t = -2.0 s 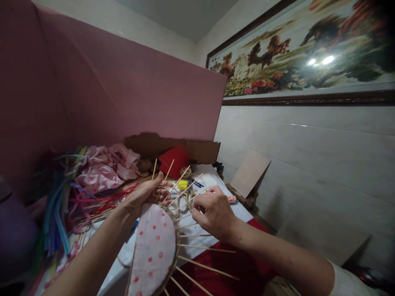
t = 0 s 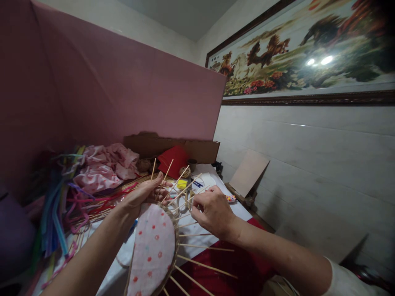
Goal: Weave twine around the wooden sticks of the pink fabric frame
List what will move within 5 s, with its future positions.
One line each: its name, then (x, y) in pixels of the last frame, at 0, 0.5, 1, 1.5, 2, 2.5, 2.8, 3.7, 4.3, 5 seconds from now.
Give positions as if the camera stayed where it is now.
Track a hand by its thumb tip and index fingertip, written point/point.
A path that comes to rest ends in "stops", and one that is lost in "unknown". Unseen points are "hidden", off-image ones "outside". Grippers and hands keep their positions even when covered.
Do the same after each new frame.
right hand: (195, 206)/(197, 212) (193, 206)/(197, 210) (194, 204)/(192, 205) (193, 205)/(191, 208) (194, 204)/(192, 207) (194, 204)/(191, 207) (194, 204)/(192, 206) (192, 204)/(192, 205) (192, 204)/(192, 206) (193, 204)/(188, 204)

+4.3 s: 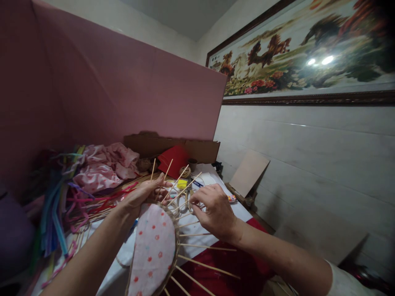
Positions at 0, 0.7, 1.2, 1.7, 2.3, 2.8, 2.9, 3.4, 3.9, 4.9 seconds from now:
jute twine strand: (191, 204) (190, 203) (192, 200) (191, 203) (190, 204) (191, 204) (191, 204) (198, 193) (204, 197) (210, 213)
left hand: (166, 177)/(171, 184) (166, 177)/(171, 184) (166, 176)/(171, 184) (166, 177)/(171, 184) (167, 176)/(172, 185) (166, 177)/(171, 185) (166, 177)/(171, 185) (164, 177)/(169, 183) (159, 175)/(163, 181) (160, 177)/(163, 182)
right hand: (193, 204)/(192, 206) (193, 204)/(188, 204) (200, 201)/(193, 201) (198, 205)/(190, 204) (193, 203)/(195, 207) (193, 203)/(195, 208) (193, 203)/(195, 208) (202, 193)/(201, 196) (221, 186)/(206, 200) (215, 215)/(212, 218)

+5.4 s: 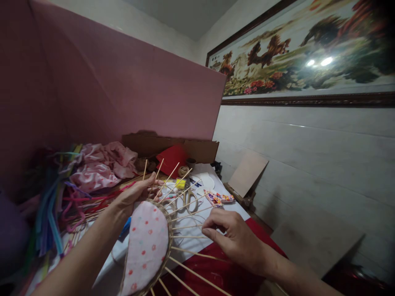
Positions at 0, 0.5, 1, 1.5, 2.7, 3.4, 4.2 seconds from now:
jute twine strand: (201, 224) (198, 229) (200, 221) (201, 219) (201, 221) (213, 233) (213, 233)
right hand: (205, 229)/(205, 237) (203, 236)/(202, 239) (205, 224)/(202, 227) (206, 221)/(204, 224) (200, 214)/(201, 216) (233, 201)/(231, 204) (227, 206)/(220, 198)

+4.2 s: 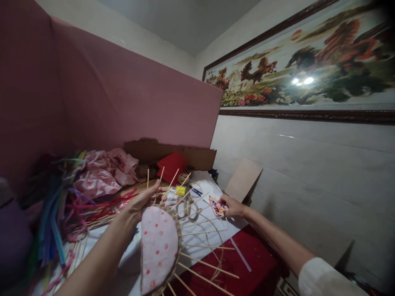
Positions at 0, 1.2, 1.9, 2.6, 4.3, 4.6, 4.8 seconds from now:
floral patterned hot glue gun: (218, 208) (234, 189) (216, 212) stops
left hand: (161, 183)/(165, 190) (165, 188)/(167, 193) (168, 189)/(170, 194) (168, 188)/(171, 193) unknown
right hand: (227, 213)/(220, 205) (235, 192)/(233, 192) (214, 222)/(230, 238) (214, 225)/(227, 238) (214, 224)/(224, 236) stops

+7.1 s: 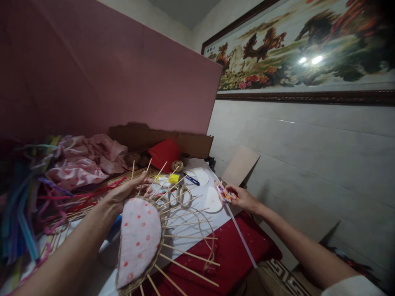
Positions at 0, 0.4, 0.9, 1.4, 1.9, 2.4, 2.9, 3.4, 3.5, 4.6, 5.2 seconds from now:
jute twine strand: (209, 224) (209, 224) (191, 210) (189, 207) (187, 211) stops
floral patterned hot glue gun: (223, 192) (222, 207) (230, 211) stops
right hand: (229, 201)/(224, 192) (233, 216)/(224, 202) (191, 212)/(193, 212) (191, 208)/(191, 211) (191, 213)/(190, 216) (191, 214)/(191, 218) stops

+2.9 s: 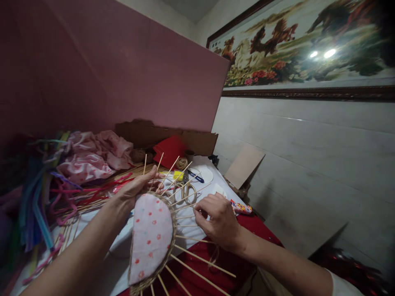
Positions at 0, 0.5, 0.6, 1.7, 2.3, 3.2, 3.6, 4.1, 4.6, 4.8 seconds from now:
right hand: (197, 210)/(197, 215) (196, 210)/(198, 216) (196, 210)/(198, 216) (197, 210)/(199, 215) (197, 209)/(199, 215) (198, 208)/(198, 212) (197, 208)/(197, 213) (197, 207)/(198, 211) (199, 204)/(195, 204) (200, 207)/(192, 205)

